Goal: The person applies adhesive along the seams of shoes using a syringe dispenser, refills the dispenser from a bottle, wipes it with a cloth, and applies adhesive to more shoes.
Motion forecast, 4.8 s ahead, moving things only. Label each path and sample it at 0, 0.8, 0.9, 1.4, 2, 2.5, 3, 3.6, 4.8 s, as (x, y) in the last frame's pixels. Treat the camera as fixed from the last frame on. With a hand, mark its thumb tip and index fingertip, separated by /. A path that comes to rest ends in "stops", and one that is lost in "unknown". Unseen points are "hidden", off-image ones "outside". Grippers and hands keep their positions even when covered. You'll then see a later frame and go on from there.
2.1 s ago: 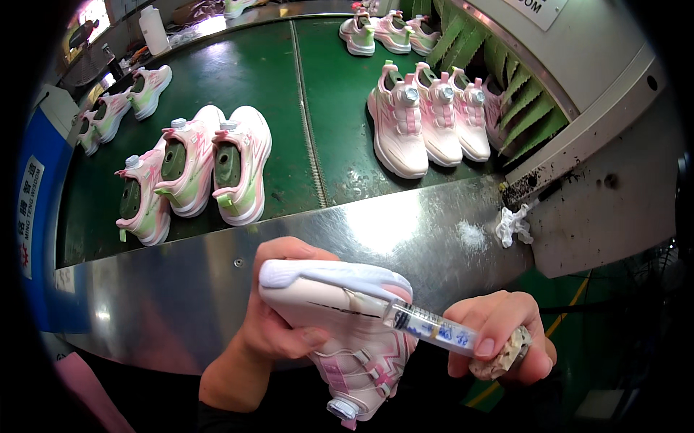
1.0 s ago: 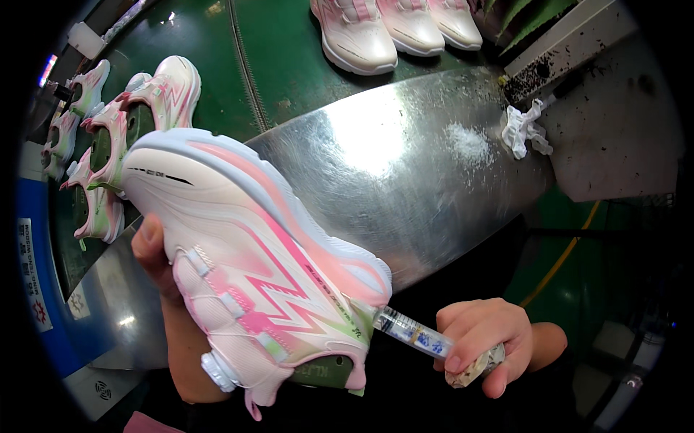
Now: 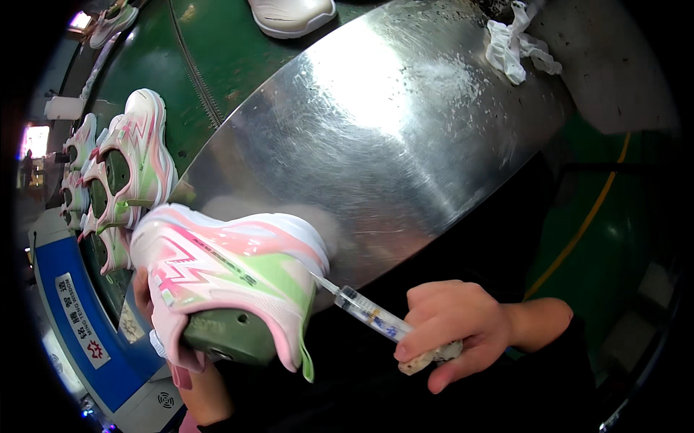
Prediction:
pink and white sneaker: (233, 284) (254, 307) (259, 307) (271, 311) (302, 299) (304, 286) (304, 263) (298, 271) outside
pink and white sneaker: (141, 152) (141, 152) (141, 152) (141, 152) (141, 152) (141, 152) (141, 152) (141, 152) (160, 144)
clear syringe with tape-wrapped grip: (380, 320) (349, 330) (343, 340) (401, 406) (492, 421) (478, 400) (469, 375) (504, 127) (433, 90)
left hand: (165, 305)/(154, 268) (256, 386)/(227, 331) (270, 390)/(271, 339) (301, 386)/(338, 333) (372, 324)/(386, 275) (386, 342)/(386, 252) (356, 331)/(405, 283) (337, 379)/(353, 305) (147, 190)/(127, 169)
right hand: (430, 395)/(399, 358) (377, 406)/(354, 369) (376, 416)/(352, 379) outside outside outside (440, 407)/(447, 408) (483, 211)/(493, 152) (423, 169)/(422, 116)

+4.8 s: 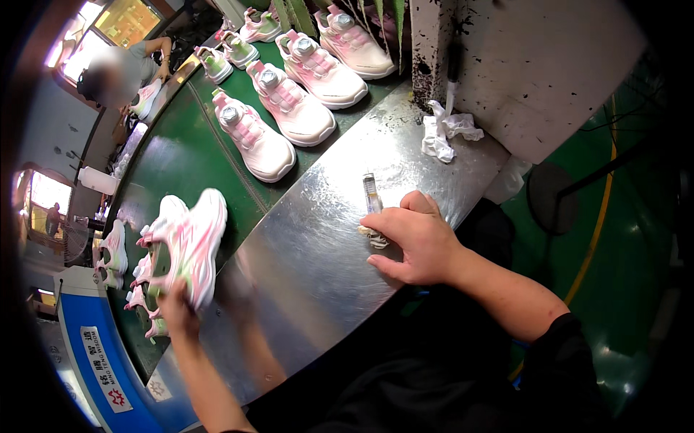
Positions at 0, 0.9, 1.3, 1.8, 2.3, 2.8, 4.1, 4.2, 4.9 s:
pink and white sneaker: (193, 249) (237, 305) (222, 338) (212, 362) (212, 364) (219, 345) (268, 328) (263, 331) (265, 353)
clear syringe with tape-wrapped grip: (373, 202) (385, 237) (251, 325) (207, 374) (202, 374) (268, 350) (365, 358) (364, 357) (334, 350)
left hand: (186, 283)/(166, 264) (194, 276)/(199, 248) (206, 336)/(205, 279) (242, 370)/(195, 320) (240, 371)/(197, 322) (213, 350)/(197, 294) (185, 302)/(203, 279) (186, 302)/(205, 280) (232, 391)/(207, 367)
right hand: (377, 260)/(367, 225) (408, 291)/(394, 249) (328, 425)/(261, 347) outside/(207, 402) outside/(215, 406) (310, 428)/(283, 377) (404, 406)/(377, 380) (404, 403)/(377, 377) (358, 398)/(343, 375)

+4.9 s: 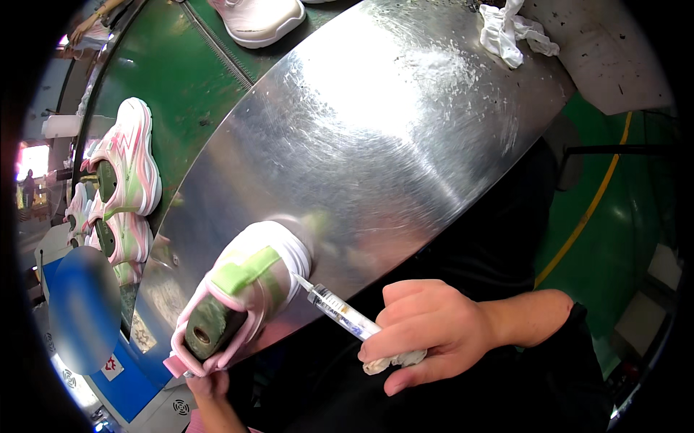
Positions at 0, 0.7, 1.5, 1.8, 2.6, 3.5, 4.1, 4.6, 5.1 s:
pink and white sneaker: (241, 298) (266, 310) (307, 316) (313, 308) (305, 275) (218, 243) (212, 28) stops
pink and white sneaker: (126, 160) (126, 160) (126, 160) (126, 160) (126, 160) (126, 160) (126, 152) (152, 217) (214, 239)
clear syringe with tape-wrapped grip: (349, 316) (362, 376) (507, 419) (505, 405) (482, 370) (390, 112) (393, 117) (402, 114) (453, 114)
left hand: (206, 353)/(175, 323) (317, 397)/(324, 335) (368, 320)/(390, 285) (396, 326)/(391, 250) (374, 333)/(414, 280) (238, 349)/(246, 274) (147, 198)/(119, 188) (156, 279)/(122, 246) (147, 222)/(154, 208)
right hand: (388, 390)/(366, 358) outside/(369, 419) outside outside (461, 402)/(467, 404) (396, 196)/(383, 152) (401, 198)/(386, 154) (405, 192)/(394, 149) (454, 175)/(447, 116)

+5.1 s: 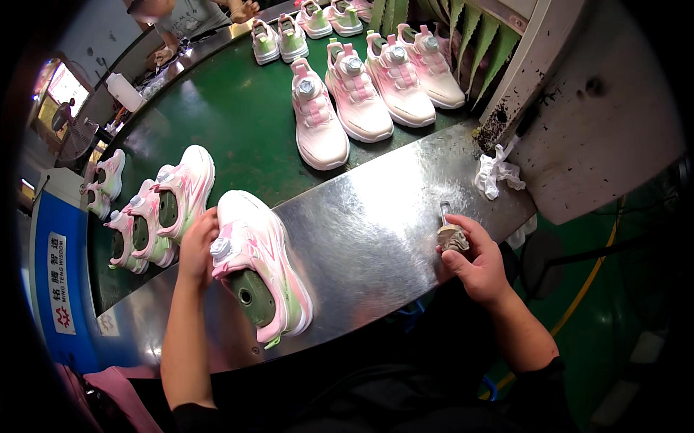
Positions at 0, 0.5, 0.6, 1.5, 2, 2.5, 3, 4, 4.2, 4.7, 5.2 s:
pink and white sneaker: (260, 265) (248, 289) (232, 301) (176, 325) (179, 308) (227, 295) (268, 292) (252, 320) (257, 330) (286, 331) (310, 341)
clear syringe with tape-wrapped grip: (448, 224) (422, 244) (382, 262) (253, 336) (308, 317) (346, 325) (383, 349) (352, 335) (345, 341) (349, 365) (421, 407)
left hand: (215, 227)/(220, 221) (227, 263)/(228, 213) (228, 290)/(224, 230) (255, 348)/(219, 273) (226, 316)/(214, 248) (190, 276)/(223, 227) (183, 248)/(209, 228) (191, 346)/(195, 325) (214, 380)/(216, 357) (289, 414)/(298, 373) (338, 372)/(361, 343)
right hand: (442, 256)/(445, 224) (447, 310)/(432, 256) (442, 346)/(402, 277) outside/(284, 374) (408, 401)/(334, 348) (411, 373)/(369, 343) (429, 395)/(400, 371) (370, 385)/(358, 357) (363, 391)/(351, 364) (370, 419)/(354, 392) outside

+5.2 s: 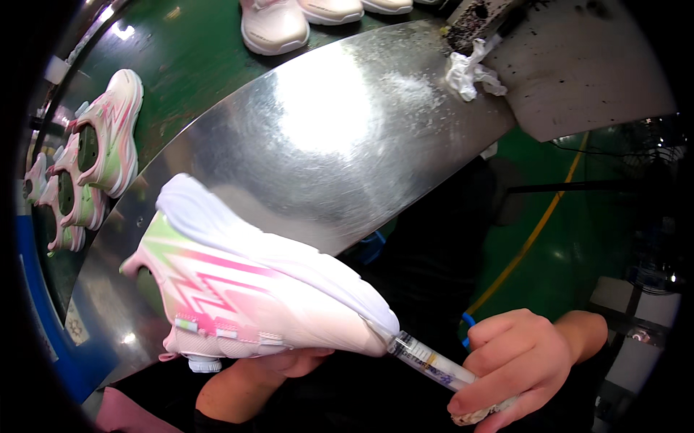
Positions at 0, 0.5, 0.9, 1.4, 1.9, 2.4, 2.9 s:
pink and white sneaker: (255, 287) (287, 275) (285, 243) (237, 242) (167, 334) outside outside
clear syringe with tape-wrapped grip: (434, 366) (480, 351) (445, 337) (432, 328) (411, 179) (374, 134) (376, 182)
left hand: (306, 322)/(329, 278) (346, 279)/(353, 238) (349, 285)/(360, 221) (345, 280)/(364, 232) (244, 398)/(253, 331) (159, 42)/(176, 47) (305, 137)/(353, 129)
right hand: outside/(456, 413) outside/(487, 402) (424, 389)/(432, 377) (413, 368)/(422, 365) (401, 250)/(403, 209) (366, 209)/(365, 160) (385, 295)/(376, 244)

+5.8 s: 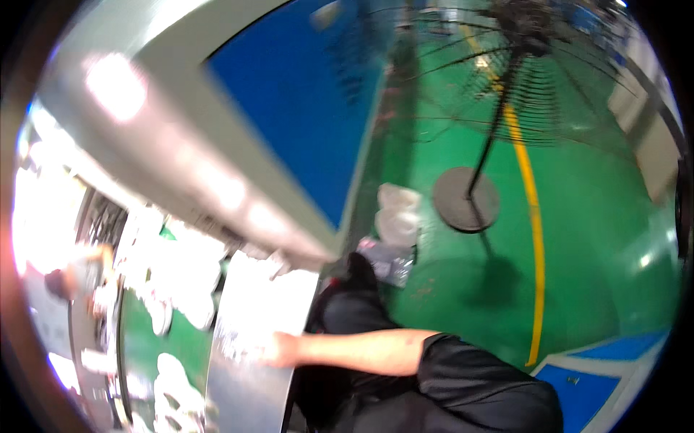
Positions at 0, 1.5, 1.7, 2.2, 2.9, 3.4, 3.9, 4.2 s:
clear syringe with tape-wrapped grip: hidden (261, 383) (282, 383) (288, 385) (299, 389) (301, 391) (302, 392) (307, 395)
white plastic bottle: hidden (256, 406) (255, 409) (248, 410) (242, 411) (242, 411) (236, 411) (233, 411)
left hand: (131, 387)/(82, 367) (261, 430)/(232, 411) outside/(242, 409) (248, 429)/(237, 402) (240, 431)/(240, 405) (243, 426)/(244, 404) (231, 423)/(242, 406) (227, 420)/(242, 405)
right hand: (262, 338)/(254, 330) (276, 384)/(267, 376) (300, 390)/(271, 371) (303, 383)/(301, 372) (316, 387)/(318, 382) (321, 389)/(320, 384) (318, 391)/(332, 379) (325, 392)/(313, 383)

